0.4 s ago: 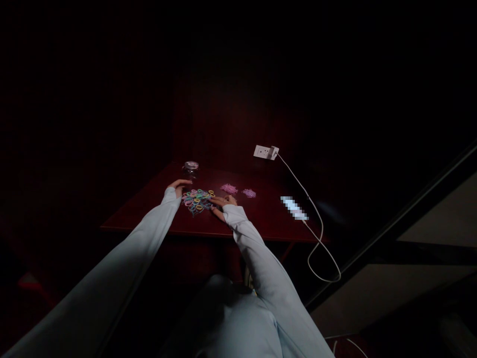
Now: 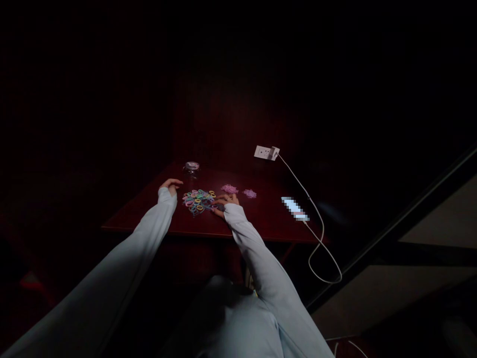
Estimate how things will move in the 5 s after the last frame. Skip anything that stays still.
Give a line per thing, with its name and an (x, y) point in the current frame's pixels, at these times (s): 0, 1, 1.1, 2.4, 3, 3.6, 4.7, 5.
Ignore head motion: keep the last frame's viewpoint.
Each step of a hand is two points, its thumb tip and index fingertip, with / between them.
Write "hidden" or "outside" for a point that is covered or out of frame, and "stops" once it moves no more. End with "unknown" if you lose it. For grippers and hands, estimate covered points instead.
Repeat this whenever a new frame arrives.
left hand: (176, 186)/(179, 184) (213, 202)/(211, 203) (212, 201)/(211, 203) (208, 198)/(206, 200) (212, 200)/(212, 199) (212, 200)/(211, 202) stops
right hand: (211, 207)/(210, 204) (211, 203)/(212, 204) (211, 202)/(212, 204) (217, 198)/(215, 202) stops

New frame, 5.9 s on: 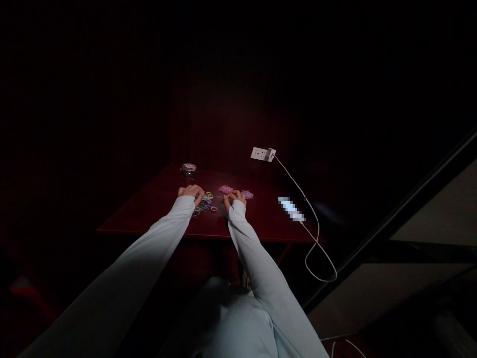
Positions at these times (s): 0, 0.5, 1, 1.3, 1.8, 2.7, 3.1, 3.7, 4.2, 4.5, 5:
small dark hair tie: (224, 199) (222, 198) (249, 204) stops
left hand: (203, 193)/(203, 197) (208, 199)/(208, 201) (204, 196)/(204, 199) (202, 195)/(203, 199) (202, 195)/(202, 198) (202, 189)/(203, 198) (206, 194)/(206, 199) (208, 197)/(208, 200) stops
right hand: (223, 196)/(221, 201) (223, 195)/(223, 200) (251, 200)/(250, 202) (252, 203)/(251, 204) (252, 205)/(249, 202) (215, 204)/(215, 202) (210, 204)/(211, 207) (212, 200)/(212, 202) stops

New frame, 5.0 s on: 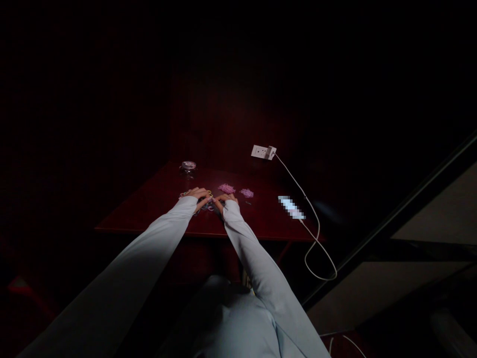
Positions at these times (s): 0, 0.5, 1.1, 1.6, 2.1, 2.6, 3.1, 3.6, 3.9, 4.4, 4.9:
small grey-blue hair tie: (212, 199) (213, 199) (217, 198) (221, 197) (213, 201) (250, 198) (249, 202) stops
left hand: (210, 198)/(208, 201) (209, 198)/(209, 200) (206, 194)/(205, 198) (200, 189)/(200, 194) (209, 200)/(206, 203) (205, 196)/(205, 199) (204, 194)/(203, 198) (204, 194)/(203, 198) (201, 188)/(201, 196) stops
right hand: (212, 198)/(211, 202) (212, 198)/(211, 202) (218, 196)/(216, 202) (223, 195)/(221, 201) (214, 199)/(212, 205) (253, 192)/(250, 196) (251, 197)/(251, 204) (253, 199)/(252, 203) (242, 194)/(242, 194) (206, 205)/(208, 204) (207, 204)/(209, 205)

